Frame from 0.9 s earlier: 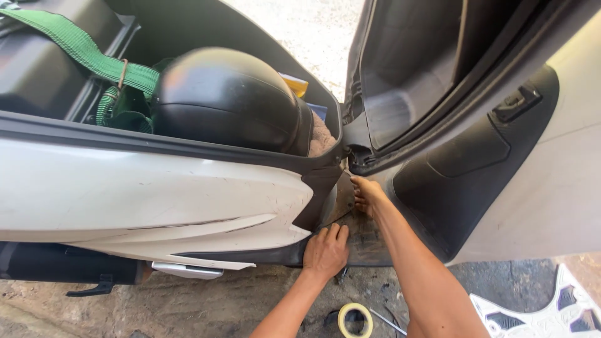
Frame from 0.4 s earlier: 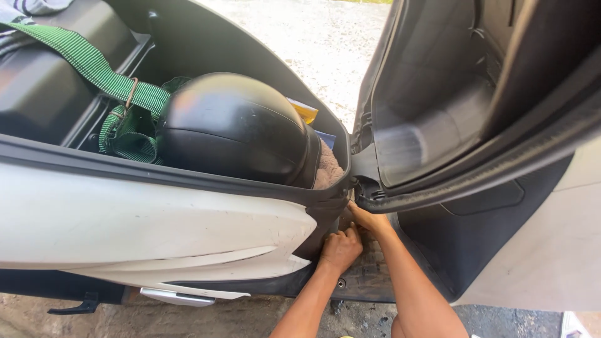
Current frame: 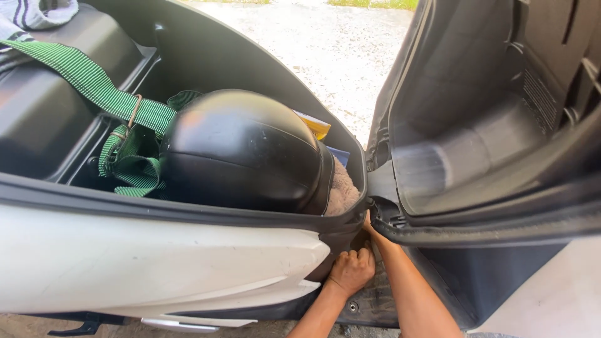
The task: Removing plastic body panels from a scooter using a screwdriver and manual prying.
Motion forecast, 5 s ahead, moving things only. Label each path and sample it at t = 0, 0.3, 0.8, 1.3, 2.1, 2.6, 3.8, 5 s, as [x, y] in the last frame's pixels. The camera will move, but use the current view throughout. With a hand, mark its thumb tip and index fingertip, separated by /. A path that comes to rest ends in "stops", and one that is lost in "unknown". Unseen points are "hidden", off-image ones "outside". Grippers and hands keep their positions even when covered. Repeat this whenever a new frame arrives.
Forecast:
black plastic center cover panel: [346, 239] [351, 246] [353, 240] [354, 237] [364, 246] [370, 253] [390, 271] [387, 266]
left hand: [364, 255]/[363, 254] [370, 258]/[370, 254] [389, 267]/[391, 260] [396, 266]/[395, 266] [351, 304]/[317, 271] [332, 277]/[328, 260] [333, 284]/[323, 284] outside/[522, 261]
right hand: [361, 209]/[365, 202] [371, 211]/[373, 209] [378, 215]/[378, 208] [386, 206]/[385, 214] [399, 236]/[400, 244] [410, 241]/[411, 247] outside [449, 260]/[457, 233]

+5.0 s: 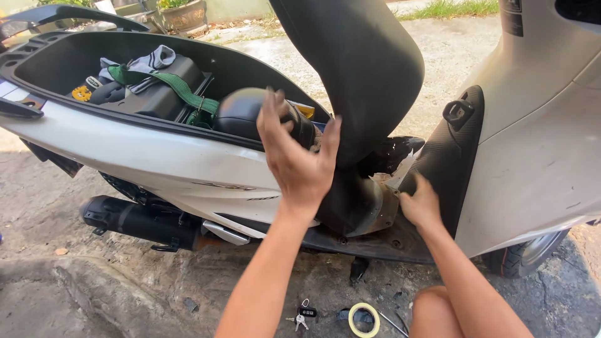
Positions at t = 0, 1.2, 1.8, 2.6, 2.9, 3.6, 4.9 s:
black plastic center cover panel: [362, 206] [356, 209] [357, 206] [368, 190] [363, 186] [381, 122] hidden
black hinged scooter seat: [357, 66] [207, 67] [218, 80] [235, 84] [239, 84] [239, 84] [341, 75]
left hand: [341, 119]/[279, 92] [206, 87]/[178, 104] [200, 99]/[164, 99] [193, 104]/[157, 108] [196, 100]/[170, 101] [192, 100]/[176, 106] [298, 52]/[258, 27]
right hand: [402, 195]/[411, 177] [393, 202]/[395, 214] [391, 215]/[378, 218] [400, 186]/[394, 197] [378, 192]/[388, 184] [407, 144]/[413, 125] unknown

